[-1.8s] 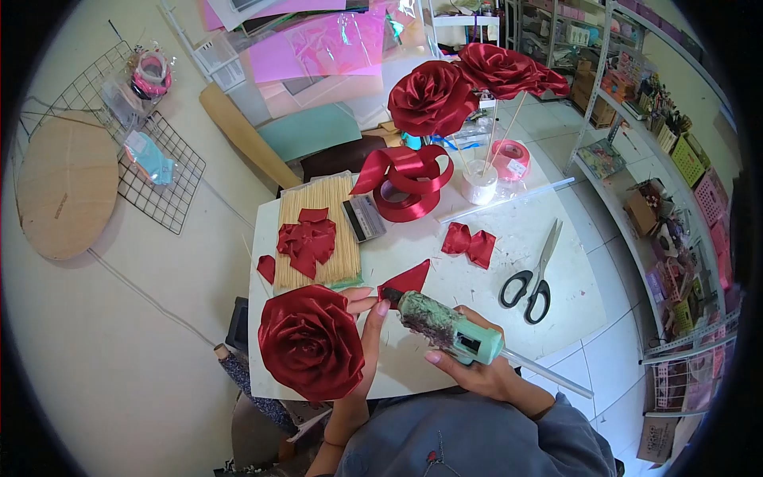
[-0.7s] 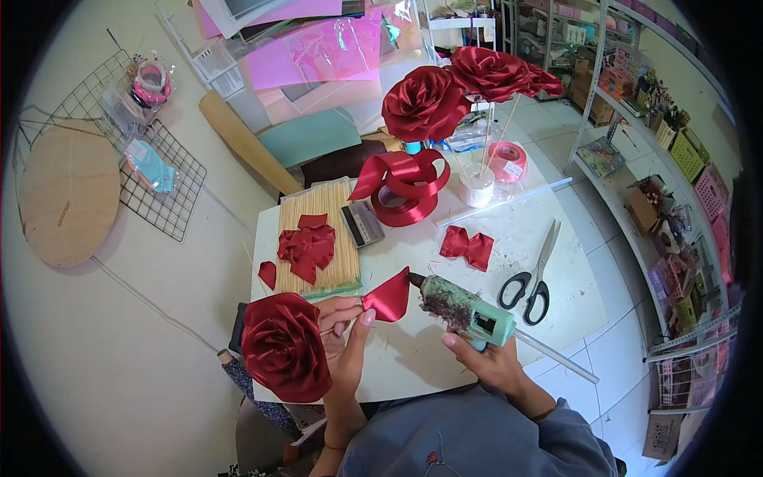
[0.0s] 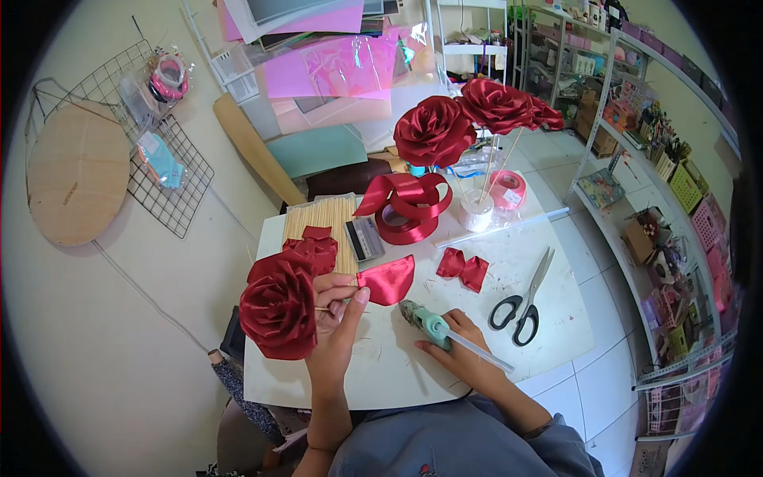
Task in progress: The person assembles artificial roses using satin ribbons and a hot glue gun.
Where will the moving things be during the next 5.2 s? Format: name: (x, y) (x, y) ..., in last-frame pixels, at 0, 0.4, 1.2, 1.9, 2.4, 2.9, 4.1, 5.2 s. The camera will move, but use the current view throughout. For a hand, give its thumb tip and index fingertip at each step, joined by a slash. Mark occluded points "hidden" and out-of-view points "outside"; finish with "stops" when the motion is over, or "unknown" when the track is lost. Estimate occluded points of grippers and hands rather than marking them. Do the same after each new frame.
red satin rose on a stick: (279, 306) (289, 289) (266, 284) (324, 333) (340, 331) (343, 341) (337, 345) (334, 338)
mint green hot glue gun: (429, 323) (456, 371) stops
red satin ribbon petal: (387, 280) (408, 267) (437, 269) (397, 310) (397, 318) (404, 324) (395, 330) (392, 335)
left hand: (364, 295)/(346, 283) (381, 280)/(364, 265) (325, 282)/(341, 258) (319, 310)/(327, 300) (314, 302)/(325, 292) (336, 318)/(346, 287) (342, 298)/(334, 262) (360, 318)/(340, 286)
right hand: (422, 346)/(437, 327) (489, 300)/(500, 274) (473, 275)/(461, 268) (438, 308)/(411, 312) (424, 323)/(401, 324) (415, 327)/(404, 320) (411, 331)/(390, 291) (394, 354)/(363, 282)

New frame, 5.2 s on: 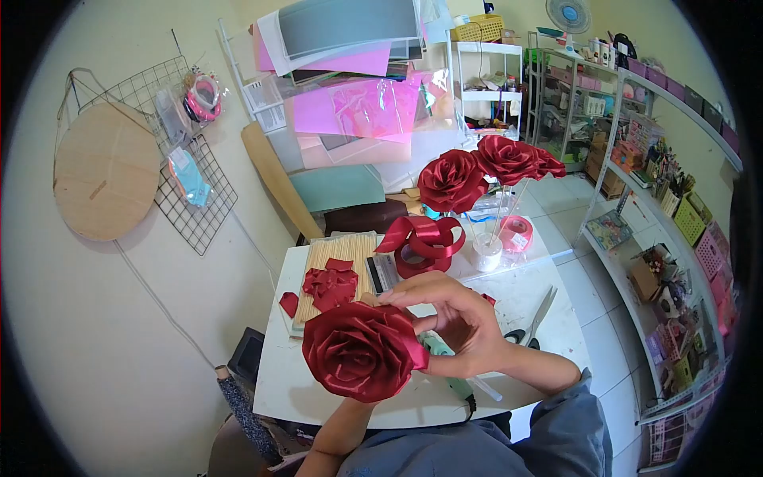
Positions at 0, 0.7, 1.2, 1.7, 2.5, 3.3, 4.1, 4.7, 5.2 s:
red satin rose on a stick: (360, 351) (378, 340) (390, 340) (391, 342) (371, 338) (381, 336) (380, 341) (386, 328) (385, 334)
left hand: (380, 339)/(365, 310) (416, 344)/(390, 298) (421, 346)/(398, 297) (430, 340)/(406, 291) (415, 345)/(394, 303) (412, 321)/(396, 299) (411, 324)/(387, 298) (393, 329)/(374, 294) (415, 331)/(393, 298)
right hand: (412, 362)/(396, 298) (414, 345)/(400, 282) (419, 349)/(413, 285) (422, 347)/(414, 277) (426, 382)/(400, 266) (430, 348)/(400, 299) (429, 350)/(399, 313) (434, 341)/(399, 290) (433, 347)/(401, 299)

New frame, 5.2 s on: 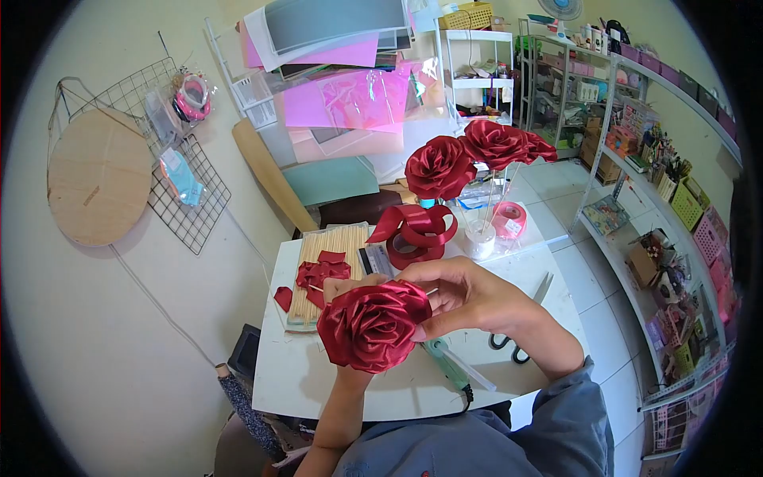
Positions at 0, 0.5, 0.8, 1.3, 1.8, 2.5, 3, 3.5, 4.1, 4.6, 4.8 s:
red satin rose on a stick: (373, 326) (373, 325) (373, 328) (372, 330) (370, 329) (353, 299) (364, 307) (370, 291) (368, 308) (379, 340) (385, 363)
left hand: (405, 321)/(381, 288) (409, 324)/(378, 288) (408, 322)/(383, 288) (407, 322)/(394, 298) (407, 322)/(383, 288) (387, 312)/(383, 287) (395, 317)/(389, 290) (391, 315)/(401, 305) (399, 326)/(414, 318) (409, 288)/(409, 264) (384, 398)/(378, 372)
right hand: (421, 337)/(386, 289) (421, 339)/(383, 285) (422, 339)/(385, 289) (421, 340)/(384, 289) (419, 341)/(383, 287) (399, 335)/(377, 284) (393, 339)/(381, 285) (402, 304)/(405, 285) (401, 319)/(411, 306) (404, 353)/(423, 295) (411, 374)/(424, 289)

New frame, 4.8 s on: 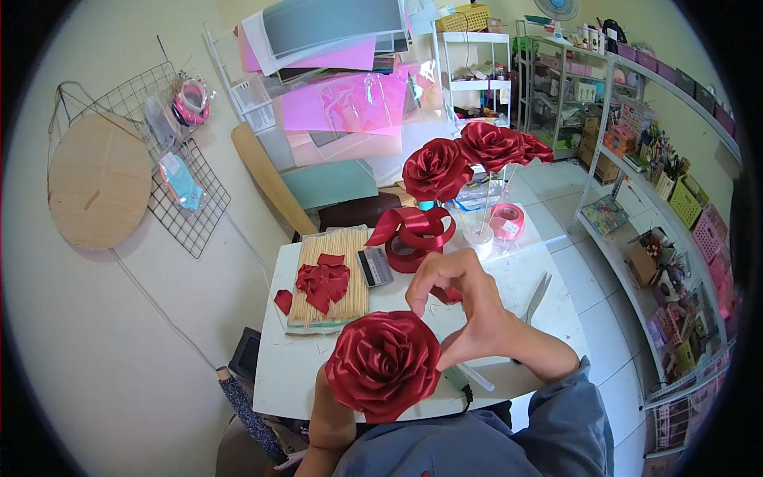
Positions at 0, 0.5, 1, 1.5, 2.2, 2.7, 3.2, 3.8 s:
red satin rose on a stick: (384, 364) (397, 364) (398, 330) (368, 315) (342, 276) (315, 276) (354, 279) (392, 310)
red satin ribbon petal: (476, 296) (476, 296) (476, 296) (476, 296) (480, 291) (428, 312) (425, 307) (450, 314)
left hand: (383, 399)/(377, 373) (402, 317)/(388, 278) (405, 327)/(395, 293) (380, 314)/(370, 282) (368, 295)/(363, 269) (369, 301)/(376, 292) (409, 313)/(403, 301) (409, 353)/(393, 305)
right hand: (409, 374)/(420, 289) (411, 377)/(406, 262) (407, 363)/(415, 255) (445, 308)/(434, 254) (480, 299)/(479, 278) (436, 319)/(433, 268) (431, 312)/(426, 267) (454, 317)/(447, 310)

